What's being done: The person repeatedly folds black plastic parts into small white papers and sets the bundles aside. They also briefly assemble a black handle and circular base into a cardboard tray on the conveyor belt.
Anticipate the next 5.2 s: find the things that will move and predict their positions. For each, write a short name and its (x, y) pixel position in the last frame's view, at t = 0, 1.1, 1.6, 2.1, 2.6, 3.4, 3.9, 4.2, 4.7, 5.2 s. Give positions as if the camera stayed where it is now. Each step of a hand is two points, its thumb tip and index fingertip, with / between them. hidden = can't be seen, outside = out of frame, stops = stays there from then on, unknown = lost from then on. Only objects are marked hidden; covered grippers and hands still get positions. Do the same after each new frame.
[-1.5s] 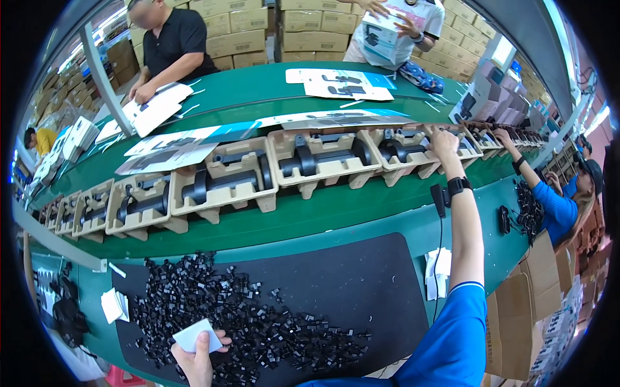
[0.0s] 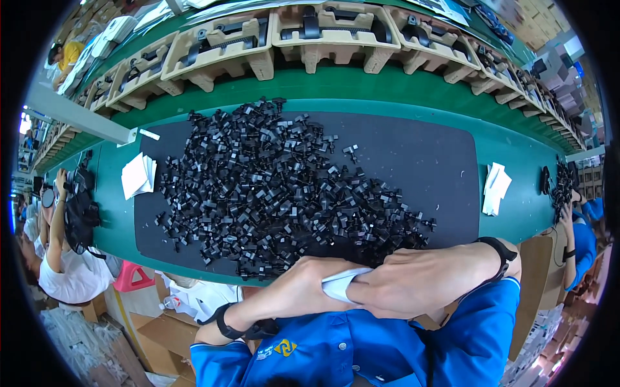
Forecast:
stack of small white papers: (343, 283) (309, 242) (301, 233) (305, 235) (292, 234) (306, 231) (307, 211) (253, 184) (238, 187) (321, 179)
small white paper pouch: (341, 289) (314, 255) (314, 244) (343, 234) (353, 239) (351, 228) (398, 216) (489, 64) (477, 63) hidden
small black plastic clip: hidden (328, 267) (307, 235) hidden hidden hidden hidden hidden hidden hidden
left hand: (353, 300)/(358, 269) (332, 254)/(336, 212) (329, 242)/(328, 200) (335, 244)/(316, 180) (331, 242)/(306, 185) (348, 237)/(325, 185) (321, 219)/(321, 199) (257, 174)/(260, 167) (248, 177)/(250, 170) (331, 178)/(339, 162)
right hand: (378, 304)/(362, 295) (367, 271)/(349, 253) (372, 270)/(341, 246) (365, 251)/(351, 231) (366, 246)/(352, 223) (375, 231)/(367, 212) (419, 188)/(422, 182) (491, 63)/(497, 66) (481, 67)/(487, 67) (354, 200)/(339, 136)

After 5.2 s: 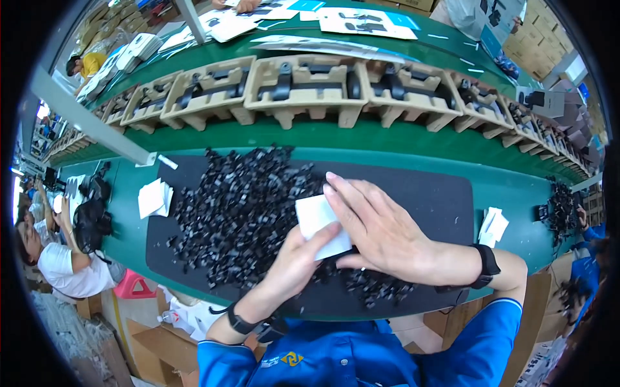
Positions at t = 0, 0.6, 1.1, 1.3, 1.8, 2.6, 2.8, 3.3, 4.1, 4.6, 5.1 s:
stack of small white papers: (322, 224) (332, 282) (299, 282) (290, 276) (300, 263) (312, 279) (313, 267) (290, 275) (295, 246) (305, 255) (245, 225)
small white paper pouch: hidden hidden (304, 291) (296, 285) (303, 271) (317, 291) (331, 277) (343, 274) (343, 268) (335, 275) (487, 105)
small black plastic clip: hidden hidden hidden (353, 212) (349, 229) hidden hidden hidden hidden hidden hidden
left hand: (330, 224)/(341, 209) (348, 296)/(358, 271) (327, 309)/(329, 280) (315, 295)/(313, 266) (323, 284)/(322, 255) (326, 283)/(342, 251) (333, 280)/(331, 231) (328, 281)/(307, 228) (327, 263)/(319, 226) (330, 257)/(331, 245) (252, 214)/(257, 210)
right hand: (350, 246)/(338, 188) (354, 308)/(346, 276) (369, 270)/(359, 257) (363, 215)/(360, 201) (372, 231)/(364, 224) (352, 293)/(342, 276) (354, 285)/(338, 264) (351, 284)/(345, 260) (367, 273)/(355, 251) (343, 268)/(352, 264) (487, 108)/(493, 113)

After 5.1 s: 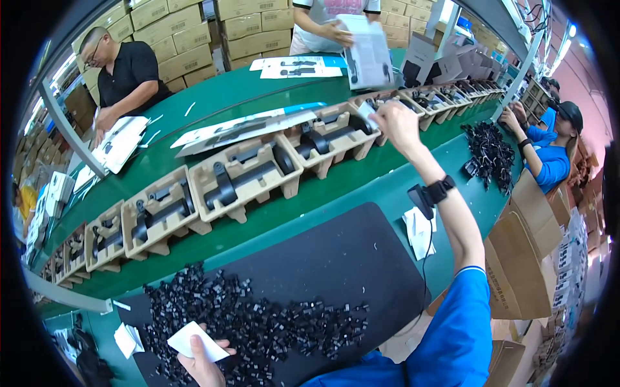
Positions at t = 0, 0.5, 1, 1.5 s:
stack of small white papers: (197, 342) (196, 336) (217, 335) (257, 365)
small white paper pouch: (368, 115) (351, 121) hidden hidden
left hand: (195, 333)/(201, 326) (190, 329)/(197, 321) (230, 336)/(232, 317) (270, 368)/(272, 347)
right hand: (369, 118)/(379, 119) (355, 124)/(365, 120) (249, 350)/(204, 322) (276, 376)/(253, 375)

